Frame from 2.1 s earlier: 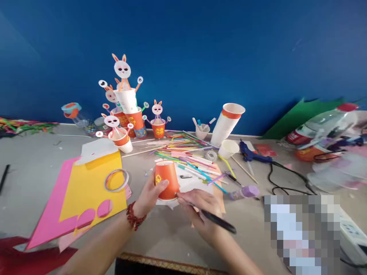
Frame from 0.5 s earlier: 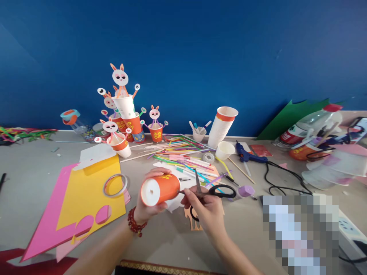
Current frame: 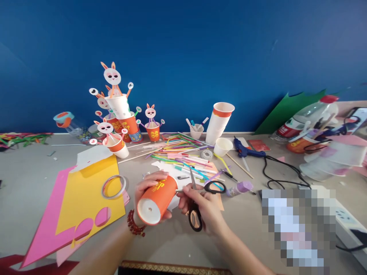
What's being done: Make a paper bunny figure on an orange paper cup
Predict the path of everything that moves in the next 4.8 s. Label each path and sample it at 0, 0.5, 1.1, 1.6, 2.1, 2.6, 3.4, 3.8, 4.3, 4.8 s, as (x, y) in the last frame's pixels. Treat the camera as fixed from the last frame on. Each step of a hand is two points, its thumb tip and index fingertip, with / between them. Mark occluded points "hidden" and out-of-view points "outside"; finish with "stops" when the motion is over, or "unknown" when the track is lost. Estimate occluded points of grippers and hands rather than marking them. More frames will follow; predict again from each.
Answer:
orange paper cup: (157, 199) (157, 200) (153, 193) (154, 196) (158, 190) (154, 187) (161, 192) stops
black-handled scissors: (198, 194) (198, 195) (198, 202) (195, 193) (196, 199) (196, 195) (195, 214) (208, 195) (200, 210) (197, 200)
left hand: (173, 220)/(158, 184) (173, 218)/(158, 185) (161, 205)/(156, 181) (163, 210)/(155, 181) (158, 192)/(163, 179) (153, 191)/(159, 175) (165, 184)/(168, 182) (149, 179)/(166, 176) (151, 182)/(167, 177) (154, 192)/(162, 175)
right hand: (184, 185)/(180, 196) (185, 185)/(180, 198) (178, 197)/(179, 207) (180, 187)/(182, 207) (179, 197)/(179, 206) (182, 189)/(183, 206) (177, 207)/(175, 215) (194, 190)/(191, 203) (179, 205)/(179, 215) (179, 197)/(180, 205)

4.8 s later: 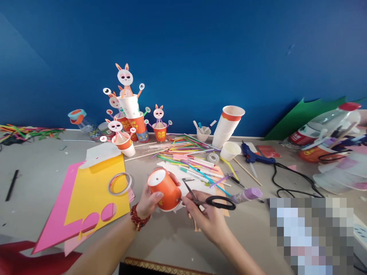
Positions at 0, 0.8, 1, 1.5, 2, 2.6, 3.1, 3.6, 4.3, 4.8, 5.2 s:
orange paper cup: (165, 190) (167, 192) (168, 194) (168, 191) (165, 190) (165, 187) (158, 185) (161, 185) (164, 183) (165, 183) (174, 183)
black-handled scissors: (204, 203) (204, 212) (203, 217) (203, 220) (205, 210) (205, 215) (207, 195) (211, 210) (220, 214) (213, 204) (202, 202)
left hand: (161, 192)/(168, 175) (168, 187)/(174, 180) (169, 188)/(176, 183) (167, 184)/(177, 183) (168, 195)/(168, 175) (161, 187)/(168, 175) (166, 192)/(156, 174) (155, 181)/(165, 171) (158, 172)/(169, 173) (159, 170)/(170, 171) (165, 169)/(177, 174)
right hand: (185, 199)/(185, 207) (181, 207)/(182, 214) (182, 213)/(177, 217) (185, 211)/(180, 214) (184, 204)/(185, 214) (186, 204)/(186, 214) (192, 188)/(191, 202) (190, 199)/(190, 208) (198, 197)/(193, 201) (195, 197)/(192, 203) (185, 198)/(182, 198)

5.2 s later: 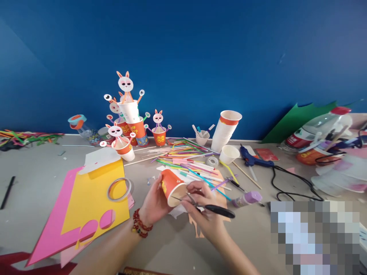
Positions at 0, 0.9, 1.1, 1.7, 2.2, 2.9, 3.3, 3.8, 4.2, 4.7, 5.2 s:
orange paper cup: (174, 188) (177, 195) (174, 192) (171, 196) (173, 197) (173, 193) (172, 195) (172, 195) (174, 190) stops
black-handled scissors: (202, 206) (222, 202) (212, 213) (215, 205) (212, 211) (210, 213) (210, 215) (203, 230) (204, 220) (203, 216) (204, 226)
left hand: (164, 174)/(177, 178) (178, 200)/(179, 180) (173, 194)/(170, 170) (164, 180)/(172, 171) (172, 194)/(174, 179) (171, 191)/(167, 193) (171, 194)/(167, 194) (170, 192)/(171, 195) (173, 191)/(173, 192) stops
right hand: (185, 202)/(182, 204) (203, 190)/(199, 193) (192, 204)/(187, 202) (198, 195)/(191, 195) (192, 201)/(186, 199) (191, 202)/(185, 197) (190, 203)/(184, 201) (185, 207)/(179, 203) (187, 205)/(183, 205) (187, 202)/(184, 202) (186, 206)/(181, 205)

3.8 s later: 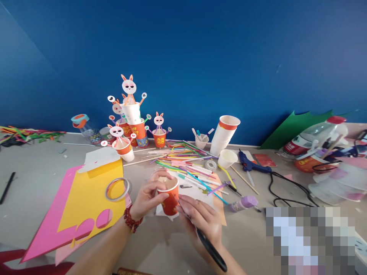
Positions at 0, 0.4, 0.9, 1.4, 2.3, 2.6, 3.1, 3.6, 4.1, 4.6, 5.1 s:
orange paper cup: (169, 196) (171, 191) (172, 189) (172, 189) (172, 184) (171, 185) (167, 182) (173, 188) (168, 183) (173, 191) (168, 181)
black-handled scissors: (198, 231) (200, 222) (199, 218) (199, 227) (203, 214) (198, 224) (198, 203) (202, 214) (199, 203) (202, 215) (199, 200)
left hand: (168, 193)/(168, 196) (170, 192)/(171, 193) (171, 191)/(172, 193) (170, 193)/(172, 194) (171, 192)/(177, 191) (171, 192)/(176, 192) (170, 194)/(178, 191) (170, 193)/(175, 191) (170, 193)/(180, 187) (171, 193)/(175, 193) (170, 192)/(180, 189)
right hand: (181, 208)/(176, 204) (183, 206)/(179, 206) (184, 203)/(181, 204) (183, 208)/(177, 206) (184, 199)/(179, 199) (182, 204)/(175, 204) (187, 191)/(184, 198) (184, 199)/(178, 201) (188, 192)/(184, 199) (186, 201)/(180, 204) (188, 191)/(184, 196)

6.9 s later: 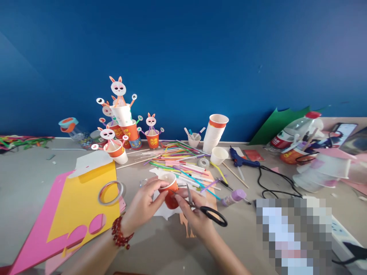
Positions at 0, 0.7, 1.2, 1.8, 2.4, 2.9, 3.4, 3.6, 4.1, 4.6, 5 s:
orange paper cup: (170, 190) (169, 182) (177, 178) (177, 177) (173, 176) (172, 177) (163, 185) (163, 187) (158, 193) (164, 192) (160, 201)
black-handled scissors: (196, 207) (196, 210) (196, 209) (197, 204) (195, 209) (194, 213) (193, 220) (195, 214) (195, 210) (204, 209) (195, 214)
left hand: (166, 190)/(170, 186) (169, 193)/(175, 186) (167, 190)/(169, 186) (170, 193)/(172, 193) (171, 193)/(170, 196) (159, 186)/(167, 181) (165, 204)/(163, 177) (168, 203)/(165, 185) (174, 203)/(163, 179) (127, 202)/(162, 180) (165, 197)/(173, 182)
right hand: (179, 197)/(176, 202) (180, 196)/(177, 201) (180, 196)/(176, 198) (181, 192)/(178, 199) (178, 196)/(175, 201) (178, 200)/(176, 205) (176, 206)/(171, 213) (176, 202)/(175, 209) (178, 199)/(176, 206) (183, 198)/(181, 204) (177, 202)/(176, 207)

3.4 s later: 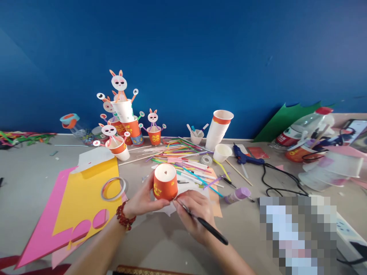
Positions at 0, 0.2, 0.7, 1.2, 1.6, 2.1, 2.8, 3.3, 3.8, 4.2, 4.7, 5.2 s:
orange paper cup: (165, 183) (166, 184) (161, 191) (167, 190) (163, 198) (163, 199) (167, 197) (168, 197) (167, 201) (164, 203) (166, 203) (167, 198)
black-handled scissors: (196, 218) (199, 212) (199, 208) (208, 207) (199, 212) (195, 215) (198, 199) (199, 200) (197, 206) (194, 213) (192, 212) (192, 198)
left hand: (168, 201)/(166, 174) (171, 200)/(168, 182) (177, 200)/(166, 176) (130, 199)/(165, 177) (168, 194)/(176, 179) (170, 196)/(176, 180) (171, 199)/(173, 172) (172, 197)/(172, 175) (173, 198)/(175, 177) (171, 199)/(177, 179) (171, 198)/(175, 178) (172, 201)/(176, 174)
right hand: (179, 203)/(175, 210) (179, 200)/(178, 207) (181, 196)/(179, 203) (186, 195)/(184, 202) (180, 199)/(179, 205) (179, 199)/(183, 206) (181, 191)/(182, 202) (185, 192)/(182, 204) (183, 197)/(182, 204) (181, 200)/(180, 209) (180, 199)/(179, 207) (181, 190)/(180, 206)

